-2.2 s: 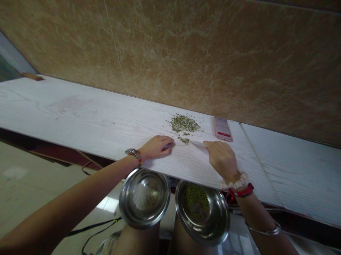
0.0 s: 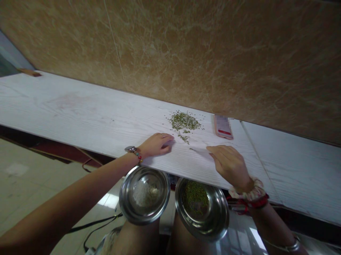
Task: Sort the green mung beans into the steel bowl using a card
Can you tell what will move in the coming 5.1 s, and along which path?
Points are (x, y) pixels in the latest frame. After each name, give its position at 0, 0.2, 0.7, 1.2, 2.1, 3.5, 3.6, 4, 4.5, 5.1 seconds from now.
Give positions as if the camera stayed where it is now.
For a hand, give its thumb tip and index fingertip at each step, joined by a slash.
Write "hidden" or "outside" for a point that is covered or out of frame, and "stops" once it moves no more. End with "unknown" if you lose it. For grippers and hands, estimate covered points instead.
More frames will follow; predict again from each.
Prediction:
small white card: (200, 150) (202, 154) (200, 157) (199, 164) (200, 183) (202, 144) (199, 147) (200, 144) (207, 139) (203, 139)
right hand: (214, 153)/(205, 150) (215, 156)/(206, 154) (213, 160)/(205, 158) (214, 166)/(205, 164) (223, 189)/(210, 186) (212, 146)/(206, 143) (211, 152)/(203, 148) (211, 147)/(204, 144) (214, 140)/(209, 136) (213, 141)/(206, 138)

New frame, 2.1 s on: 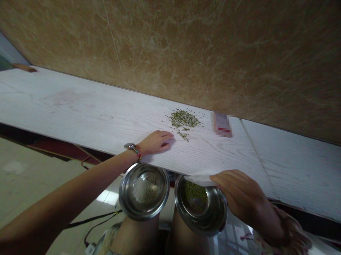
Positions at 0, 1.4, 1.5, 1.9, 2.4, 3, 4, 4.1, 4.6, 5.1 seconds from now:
small white card: (199, 180) (201, 141) (198, 145) (199, 142) (206, 136) (203, 137) (196, 135) (197, 137) (198, 142) (199, 144)
right hand: (222, 186)/(209, 183) (211, 144)/(205, 140) (211, 149)/(203, 145) (211, 145)/(203, 142) (214, 137)/(208, 134) (212, 139)/(206, 136) (205, 135)/(199, 133) (205, 137)/(200, 135) (207, 142)/(200, 140) (208, 144)/(201, 141)

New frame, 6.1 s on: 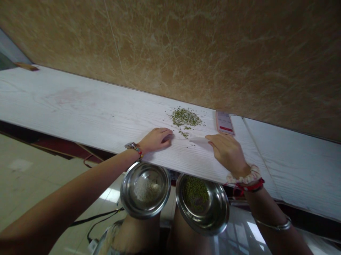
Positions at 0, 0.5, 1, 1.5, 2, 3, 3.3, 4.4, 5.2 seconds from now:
small white card: (199, 141) (201, 143) (202, 144) (201, 148) (198, 152) (211, 177) (215, 149) (203, 134) (203, 135)
left hand: (168, 141)/(172, 136) (168, 141)/(172, 136) (168, 141)/(172, 135) (168, 141)/(172, 136) (170, 144)/(174, 139) (171, 154)/(177, 151) (171, 145)/(175, 137) (168, 139)/(171, 133) (168, 139)/(172, 133)
right hand: (210, 141)/(203, 139) (212, 143)/(204, 141) (213, 144)/(205, 142) (212, 148)/(204, 145) (212, 152)/(202, 149) (228, 184)/(217, 180) (228, 151)/(220, 148) (214, 133)/(205, 132) (215, 135)/(206, 133)

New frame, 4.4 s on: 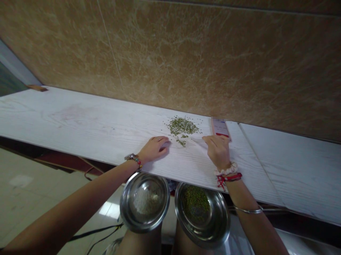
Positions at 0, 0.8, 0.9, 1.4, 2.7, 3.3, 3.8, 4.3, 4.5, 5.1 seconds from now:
small white card: (199, 142) (199, 143) (200, 146) (202, 152) (206, 166) (208, 184) (195, 153) (189, 158) (193, 151) (196, 144)
left hand: (166, 149)/(169, 142) (166, 148)/(170, 142) (166, 148)/(170, 142) (166, 148)/(169, 142) (168, 152)/(171, 147) (169, 160)/(175, 154) (168, 151)/(171, 144) stops
right hand: (208, 140)/(201, 140) (210, 142)/(201, 141) (211, 145)/(202, 144) (214, 152)/(205, 150) (221, 167)/(211, 165) (229, 189)/(215, 185) (207, 155)/(198, 152) (203, 160)/(193, 157) (205, 152)/(197, 150) (204, 145)/(198, 143)

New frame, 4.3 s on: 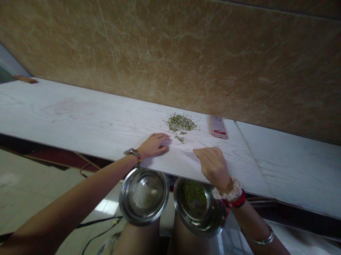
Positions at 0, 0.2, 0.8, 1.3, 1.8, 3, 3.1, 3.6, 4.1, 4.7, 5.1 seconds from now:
small white card: (189, 154) (193, 147) (195, 141) (190, 138) (191, 143) (195, 158) (197, 157) (197, 157) (202, 158) (198, 155) (197, 151)
small cluster of green mung beans: (181, 139) (181, 139) (181, 139) (181, 139) (181, 142) (183, 149) (184, 150) stops
right hand: (202, 155)/(193, 152) (204, 148)/(196, 146) (204, 142)/(197, 139) (198, 139)/(192, 136) (201, 145)/(193, 143) (211, 162)/(199, 160) (211, 160)/(201, 158) (212, 160)/(202, 159) (215, 161)/(206, 158) (211, 157)/(201, 154) (210, 155)/(200, 151)

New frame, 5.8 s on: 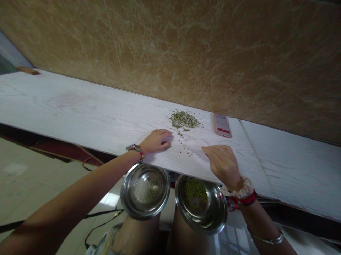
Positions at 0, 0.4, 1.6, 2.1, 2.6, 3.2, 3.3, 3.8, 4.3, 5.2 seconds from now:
small white card: (196, 149) (199, 148) (196, 151) (192, 153) (192, 155) (201, 158) (203, 151) (198, 167) (202, 176) (197, 145)
small cluster of green mung beans: (186, 149) (187, 150) (187, 152) (186, 153) (186, 158) (192, 161) (193, 162) (191, 169) hidden hidden
left hand: (168, 143)/(172, 138) (168, 142)/(172, 137) (168, 143)/(172, 137) (168, 143)/(172, 137) (169, 143)/(172, 138) (169, 145)/(173, 141) (169, 149)/(173, 147) (171, 154)/(173, 152) (171, 153)/(175, 150) (167, 141)/(169, 133)
right hand: (211, 154)/(200, 150) (214, 151)/(204, 148) (210, 154)/(200, 152) (205, 154)/(194, 152) (205, 154)/(196, 155) (215, 154)/(207, 155) (216, 153)/(208, 151) (214, 170)/(201, 167) (221, 181)/(207, 182) (208, 146)/(201, 143)

